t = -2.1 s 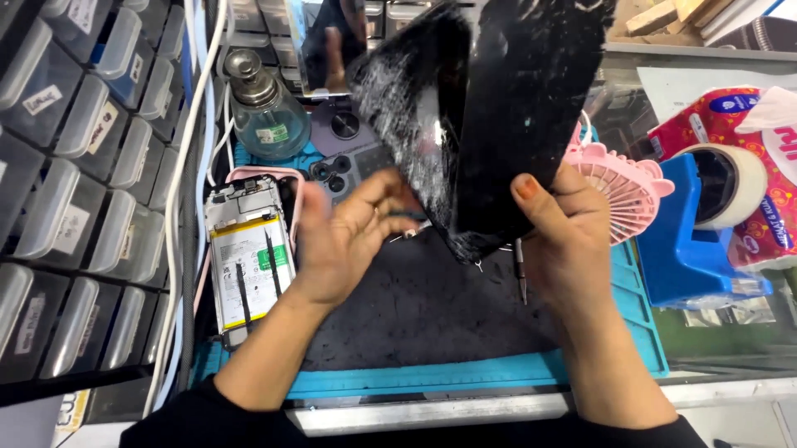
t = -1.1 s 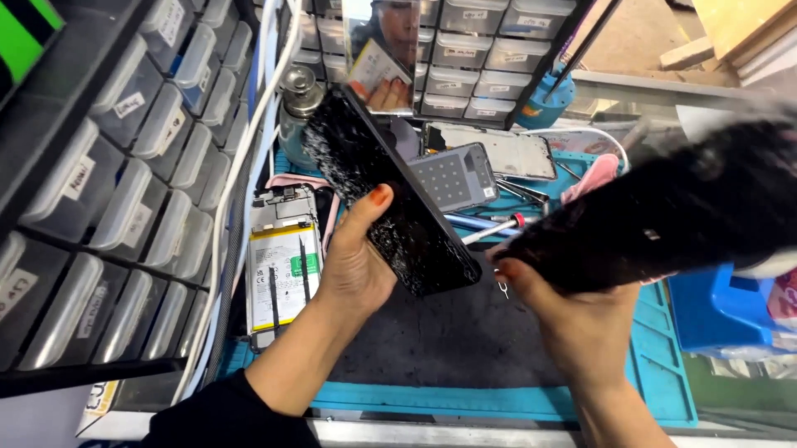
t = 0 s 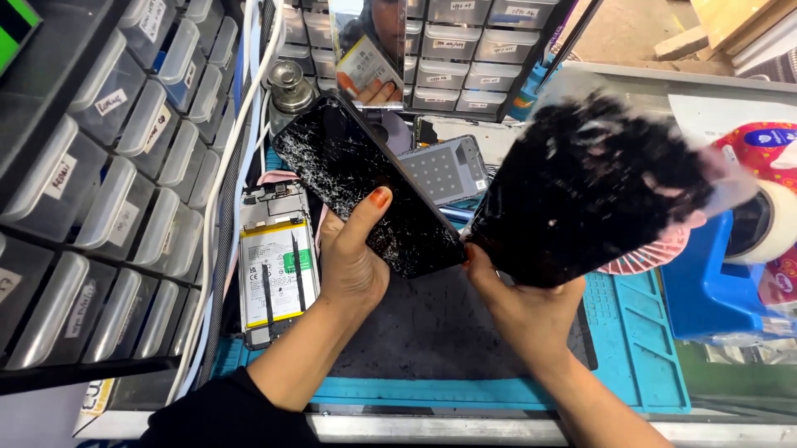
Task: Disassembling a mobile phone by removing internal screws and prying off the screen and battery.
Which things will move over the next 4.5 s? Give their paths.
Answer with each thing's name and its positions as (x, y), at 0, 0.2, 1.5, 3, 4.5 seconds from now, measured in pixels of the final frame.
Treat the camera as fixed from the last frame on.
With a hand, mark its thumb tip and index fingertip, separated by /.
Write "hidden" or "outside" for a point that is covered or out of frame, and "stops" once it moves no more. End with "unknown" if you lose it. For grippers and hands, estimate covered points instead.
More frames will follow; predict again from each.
cracked smartphone with orange battery tab: (367, 187) (367, 185) (451, 224) (465, 241) (425, 232)
black flaky screen film: (598, 187) (624, 184) (649, 143) (689, 113) (497, 150)
left hand: (375, 196)/(348, 169) (376, 193)/(348, 167) (470, 251)/(434, 252) (491, 247)/(408, 154) (427, 211)/(442, 189)
right hand: (467, 255)/(484, 236) (468, 258)/(484, 236) (498, 225)/(518, 219) (561, 199)/(541, 213) (468, 204)/(495, 150)

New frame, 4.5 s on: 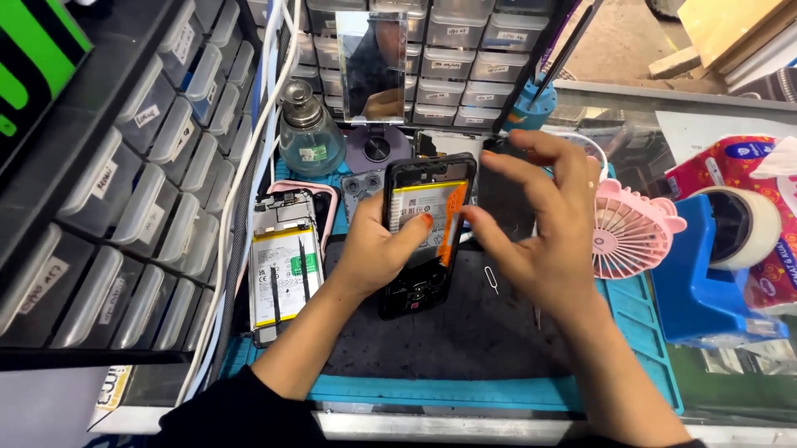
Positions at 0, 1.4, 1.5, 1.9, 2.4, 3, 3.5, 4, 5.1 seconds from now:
cracked smartphone with orange battery tab: (426, 234) (435, 238) (434, 238) (433, 237) (419, 235) (404, 236) (403, 234) (403, 235) (403, 244)
silver screwdriver with red cap: hidden hidden hidden hidden hidden hidden (549, 198) (459, 216) (453, 211)
left hand: (428, 214)/(442, 194) (438, 227)/(450, 205) (439, 225)/(448, 205) (434, 218)/(442, 199) (416, 195)/(424, 195) (363, 165)/(409, 155) (359, 162)/(407, 158) (362, 172)/(404, 143) (374, 192)/(406, 154)
right hand: (465, 206)/(488, 156) (454, 197)/(502, 175) (455, 193)/(500, 176) (459, 186)/(500, 179) (529, 210)/(536, 222) (469, 244)/(468, 238) (546, 207)/(537, 196) (479, 228)/(474, 217) (483, 200)/(523, 241)

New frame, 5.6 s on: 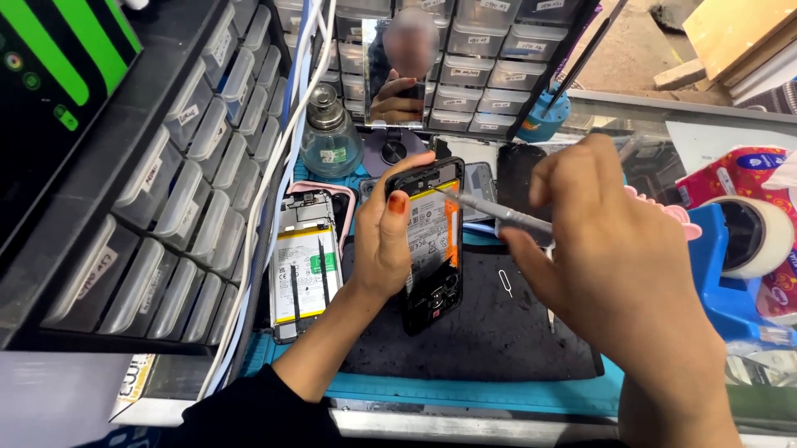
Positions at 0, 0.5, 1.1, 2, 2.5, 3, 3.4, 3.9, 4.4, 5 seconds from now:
cracked smartphone with orange battery tab: (430, 244) (429, 244) (416, 241) (476, 235) (532, 203) (460, 220) (465, 226) (478, 229) (491, 232) (498, 235)
silver screwdriver with red cap: (501, 213) (496, 217) (505, 200) (521, 306) stops
left hand: (401, 194)/(432, 159) (394, 188)/(429, 155) (433, 192)/(423, 165) (390, 178)/(392, 179) (414, 231)/(422, 232) (434, 186)/(459, 183) (463, 215)/(461, 192) (474, 221)/(471, 197) (480, 229)/(481, 204) (484, 236)/(484, 208)
right hand: (518, 232)/(552, 193) (497, 237)/(520, 204) (501, 209)/(503, 200) (498, 231)/(492, 207) (552, 205)/(547, 168) (488, 198)/(496, 164) (498, 197)/(524, 157) (496, 206)/(541, 167) (509, 196)/(555, 180) (516, 203)/(567, 191)

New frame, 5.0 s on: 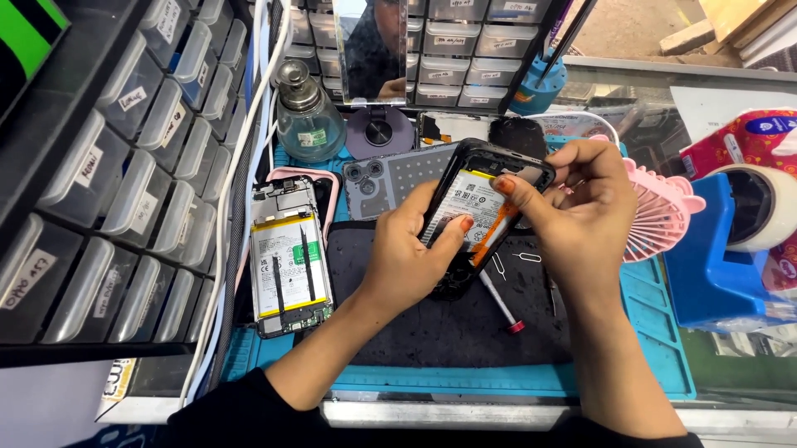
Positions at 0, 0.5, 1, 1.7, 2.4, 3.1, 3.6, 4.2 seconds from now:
cracked smartphone with orange battery tab: (482, 217) (479, 215) (454, 208) (441, 204) (389, 168) (389, 183) (426, 190) (388, 187)
black plastic phone midframe: hidden hidden hidden hidden hidden hidden (447, 190) (409, 184)
left hand: (466, 218)/(467, 188) (462, 219)/(462, 188) (442, 201)/(437, 179) (432, 196)/(428, 176) (383, 161)/(374, 143) (342, 159)/(407, 130) (422, 182)/(409, 126) (391, 160)/(336, 134)
right hand: (500, 181)/(555, 166) (499, 181)/(542, 156) (489, 171)/(495, 156) (486, 171)/(472, 177) (428, 238)/(453, 168) (434, 229)/(459, 170) (437, 229)/(448, 227) (462, 268)/(436, 230)

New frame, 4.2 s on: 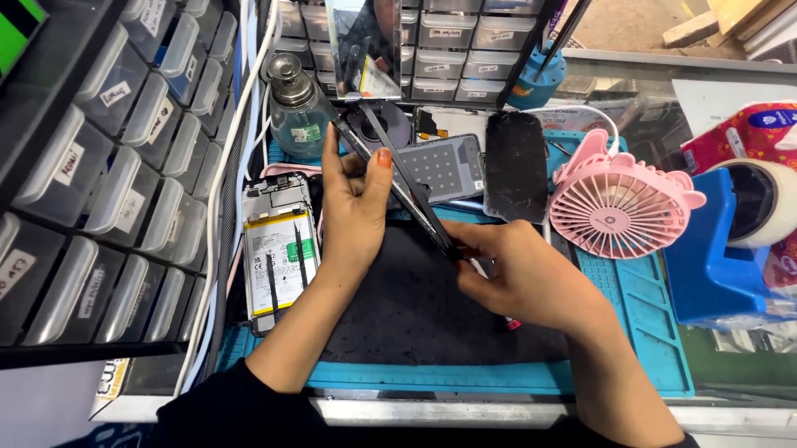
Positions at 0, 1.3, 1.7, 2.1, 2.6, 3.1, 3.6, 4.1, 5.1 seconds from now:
cracked smartphone with orange battery tab: (384, 184) (381, 189) (375, 195) (371, 200) (372, 199) (380, 199) (387, 201) (390, 202) (367, 194)
black plastic phone midframe: (405, 180) (397, 179) (390, 185) (402, 191) (413, 182) (418, 174) (421, 174) (424, 174) (518, 122)
left hand: (386, 157)/(331, 130) (348, 152)/(316, 157) (369, 181)/(335, 149) (368, 209)/(354, 173) (369, 211)/(349, 177) (393, 222)/(386, 167) (414, 225)/(399, 146) (418, 227)/(392, 151) (377, 201)/(381, 143)
right hand: (459, 266)/(432, 227) (469, 238)/(434, 208) (458, 249)/(443, 195) (450, 245)/(448, 210) (457, 239)/(455, 204) (464, 229)/(458, 171) (443, 221)/(458, 168) (436, 222)/(466, 162) (531, 172)/(558, 125)

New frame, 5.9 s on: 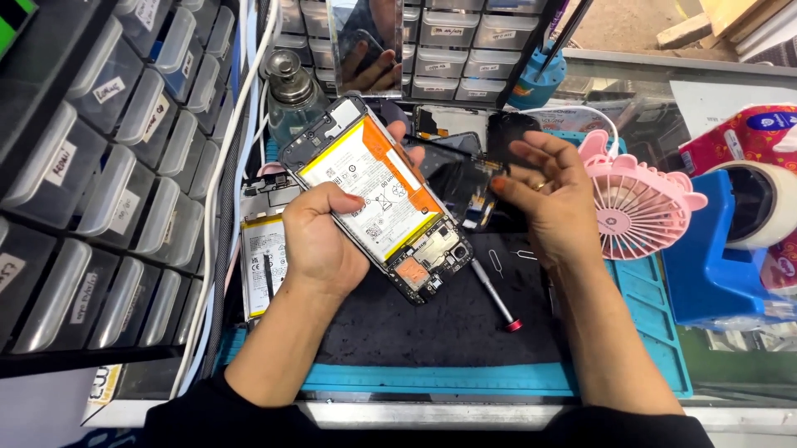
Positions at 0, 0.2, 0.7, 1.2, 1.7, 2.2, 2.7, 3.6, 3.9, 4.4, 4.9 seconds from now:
cracked smartphone with orange battery tab: (376, 197) (375, 197) (419, 155) (482, 213) (479, 190) (485, 188) (479, 190) (456, 177) (457, 174) (464, 173) (435, 184)
black plastic phone midframe: (448, 180) (424, 179) stops
left hand: (366, 194)/(378, 131) (364, 189)/(376, 125) (252, 156)/(364, 110) (461, 243)/(504, 229) (443, 269)/(474, 211) (450, 263)/(483, 218) (440, 260)/(481, 208) (435, 203)/(472, 179) (440, 216)/(448, 154) (440, 211)/(470, 164) (393, 213)/(437, 204)
right hand: (494, 183)/(531, 136) (503, 165)/(529, 135) (512, 173)/(511, 141) (562, 151)/(566, 136) (520, 176)/(524, 171) (511, 182)/(519, 183) (505, 173)/(513, 168) (441, 251)/(462, 225) (439, 234)/(450, 241) (443, 237)/(445, 251) (434, 251)/(436, 198)

